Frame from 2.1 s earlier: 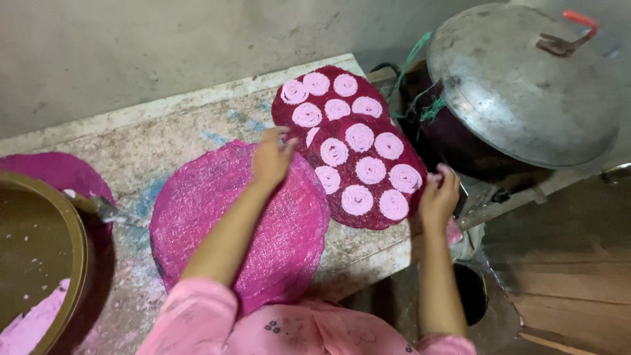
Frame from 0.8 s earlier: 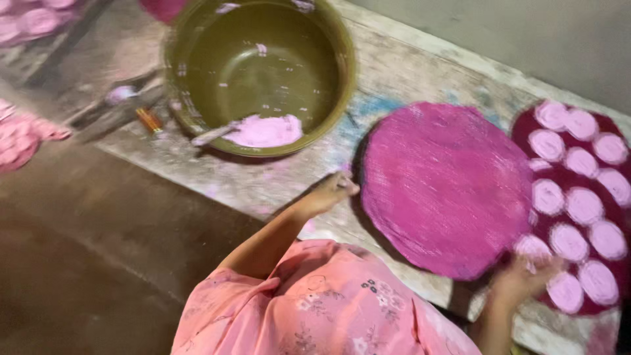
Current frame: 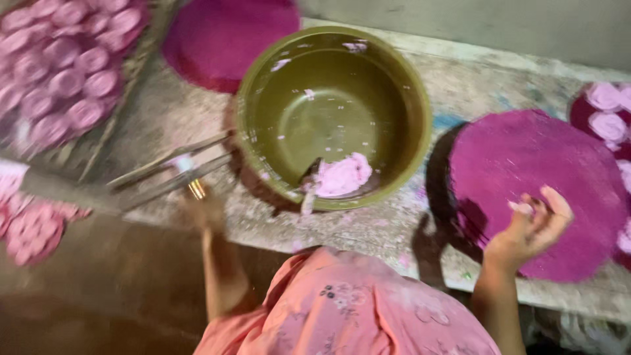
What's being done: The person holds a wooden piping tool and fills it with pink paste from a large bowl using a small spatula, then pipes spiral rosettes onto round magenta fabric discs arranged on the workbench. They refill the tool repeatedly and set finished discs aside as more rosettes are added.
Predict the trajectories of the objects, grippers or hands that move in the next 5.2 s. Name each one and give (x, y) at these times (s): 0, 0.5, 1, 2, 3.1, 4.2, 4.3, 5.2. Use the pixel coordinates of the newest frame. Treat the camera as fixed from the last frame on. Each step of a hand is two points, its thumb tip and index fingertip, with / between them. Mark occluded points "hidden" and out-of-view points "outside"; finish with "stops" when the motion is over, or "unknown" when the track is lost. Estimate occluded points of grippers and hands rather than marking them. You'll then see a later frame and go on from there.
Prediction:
wooden piping press with orange nozzle: (181, 170) (415, 165) (555, 230) (538, 199) (530, 198) (583, 193) (579, 194) (598, 198)
left hand: (203, 176)/(191, 175) (407, 198)/(406, 187) (471, 119)/(543, 121) (468, 113)/(487, 126) (461, 110)/(484, 123) (527, 95)/(552, 112) (530, 103)/(560, 115) (474, 184)/(479, 180)
right hand: (525, 204)/(546, 197) (629, 226)/(555, 183) (616, 264)/(558, 282) (597, 223)/(579, 269) (583, 223)/(569, 272) outside/(609, 264) outside/(594, 256) outside/(578, 241)

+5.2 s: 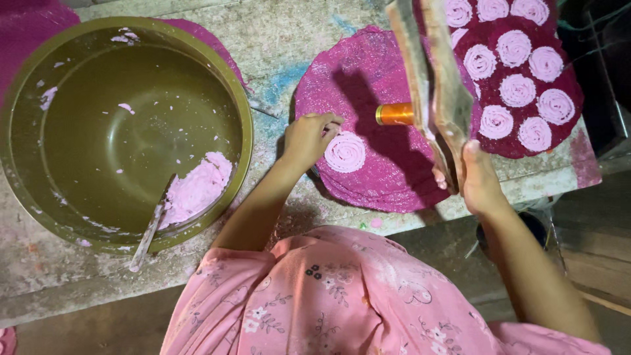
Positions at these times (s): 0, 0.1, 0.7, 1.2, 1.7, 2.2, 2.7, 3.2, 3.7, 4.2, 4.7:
wooden piping press with orange nozzle: (436, 104) (454, 110) (499, 136) (388, 137) (210, 309) (104, 211) (95, 180) (72, 187) (52, 178) (72, 196) (87, 191)
small metal spatula: (153, 224) (153, 224) (153, 224) (153, 224) (153, 224) (153, 224) (153, 224) (153, 224) (153, 224) (163, 198) (178, 216)
left hand: (336, 129)/(340, 122) (335, 135)/(337, 131) (325, 139)/(333, 135) (327, 171)/(332, 123) (198, 275)/(210, 265) (127, 221)/(152, 211) (136, 188)/(120, 172) (90, 192)/(71, 179) (77, 174)/(67, 167) (100, 188)/(67, 175) (102, 180)/(72, 175)
right hand: (476, 140)/(436, 151) (490, 153)/(442, 155) (526, 184)/(472, 173) (406, 207)/(407, 205) (247, 328)/(262, 283) (258, 203)/(243, 186) (197, 186)/(138, 163) (156, 176)/(102, 169) (204, 166)/(187, 162) (218, 210)/(214, 189) (235, 205)/(238, 202)

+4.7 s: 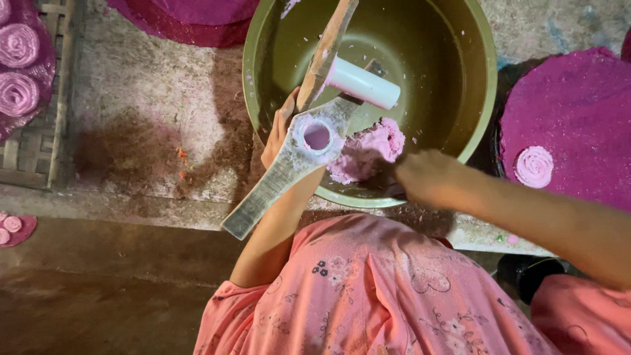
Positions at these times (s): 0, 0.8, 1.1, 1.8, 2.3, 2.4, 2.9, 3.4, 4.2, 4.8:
round magenta fabric disc on a base: (577, 133) (577, 133) (577, 133) (577, 133) (577, 133) (577, 133) (577, 133) (577, 133) (593, 143) (581, 138)
wooden piping press with orange nozzle: (315, 128) (383, 135) (344, 111) (310, 70) (436, 158) (481, 181) (605, 265) outside outside outside
small metal spatula: (385, 182) (428, 155) (430, 161) (419, 154) (422, 162) (423, 163) (427, 170) stops
left hand: (333, 122)/(311, 107) (396, 152)/(393, 123) (345, 130)/(354, 125) (322, 81)/(308, 51) (388, 186)/(405, 158) (424, 203)/(439, 162) (571, 287)/(581, 249) outside (507, 124)/(490, 89) (502, 119)/(499, 105)
right hand: (413, 185)/(407, 181) (465, 166)/(451, 159) (492, 191)/(465, 159) (441, 166)/(430, 156) (589, 142)/(571, 40) outside outside outside outside/(626, 200) outside

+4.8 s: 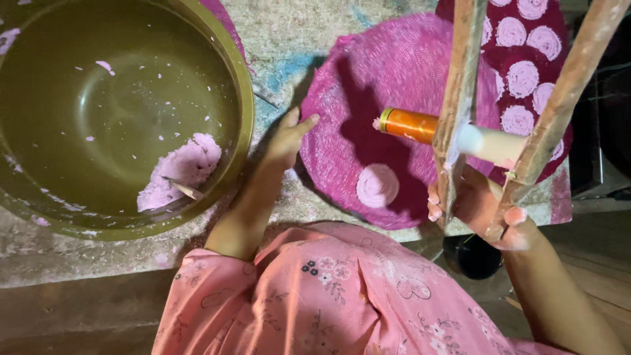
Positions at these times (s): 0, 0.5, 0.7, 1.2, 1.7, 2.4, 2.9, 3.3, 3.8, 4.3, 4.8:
round magenta fabric disc on a base: (396, 120) (383, 109) (388, 100) stops
wooden piping press with orange nozzle: (478, 140) (406, 98) (248, 113) (214, 123) (394, 168) (364, 123) (370, 122) (360, 110) (363, 102) (401, 104) (356, 122)
left hand: (320, 114)/(322, 99) (297, 116)/(268, 95) (280, 154)/(266, 135) (295, 165)/(294, 151) (278, 59)/(370, 37) (282, 53)/(296, 45) (274, 38)/(294, 37) (259, 25)/(280, 24) (265, 9)/(288, 10) (307, 21)/(336, 17) (259, 30)/(287, 27)
right hand: (521, 219)/(438, 169) (454, 180)/(375, 136) (318, 168)/(264, 161) (276, 166)/(250, 167) (460, 189)/(394, 205) (428, 143)/(408, 179) (427, 147)/(409, 182) (413, 138)/(405, 172) (411, 126)/(407, 159) (454, 125)/(439, 168) (414, 139)/(400, 177)

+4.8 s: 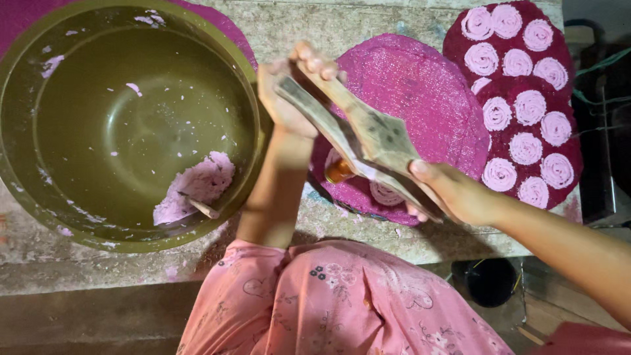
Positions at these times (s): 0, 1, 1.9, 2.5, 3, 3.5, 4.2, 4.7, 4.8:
round magenta fabric disc on a base: (399, 126) (399, 126) (399, 126) (395, 130) (379, 139) (373, 159) stops
wooden piping press with orange nozzle: (367, 146) (391, 104) (513, 187) (527, 203) (506, 188) (392, 175) (356, 152) (360, 157) (359, 160)
left hand: (279, 61)/(305, 60) (347, 120)/(351, 98) (319, 163)/(329, 142) (315, 128)/(317, 113) (319, 174)/(288, 148) (295, 92)/(332, 107) (252, 74)/(283, 92) (251, 79)/(285, 95) (254, 84)/(287, 99)
right hand: (422, 163)/(409, 199) (432, 135)/(421, 156) (521, 241)/(483, 195) (531, 258)/(499, 205) (515, 243)/(475, 202) (438, 185)/(417, 211) (399, 167)/(400, 191) (407, 173)/(405, 197) (409, 176)/(410, 202)

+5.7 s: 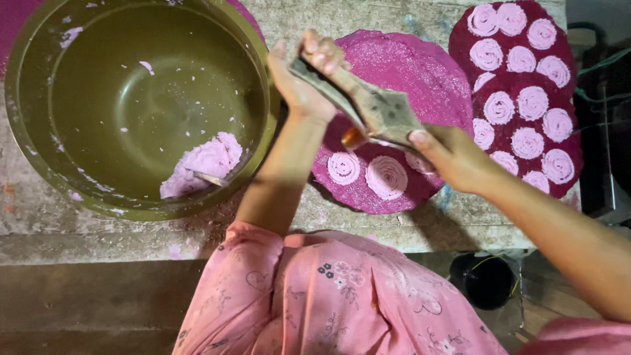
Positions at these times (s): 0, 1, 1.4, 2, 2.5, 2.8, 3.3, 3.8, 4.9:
round magenta fabric disc on a base: (385, 119) (385, 119) (385, 119) (375, 134) (402, 119) stops
wooden piping press with orange nozzle: (375, 114) (378, 151) (404, 124) (522, 197) (537, 209) (532, 215) (527, 212) (324, 257) (195, 151)
left hand: (283, 40)/(309, 53) (321, 142)/(338, 138) (307, 168)/(311, 136) (290, 136)/(288, 125) (334, 142)/(331, 132) (342, 157)/(348, 132) (354, 164)/(365, 145) (342, 252)/(361, 224) (172, 183)/(198, 165)
right hand: (415, 132)/(412, 147) (421, 173)/(422, 197) (431, 158)/(414, 172) (517, 232)/(497, 197) (526, 249)/(507, 213) (524, 255)/(514, 218) (517, 250)/(502, 216) (380, 279)/(392, 229) (224, 119)/(187, 101)

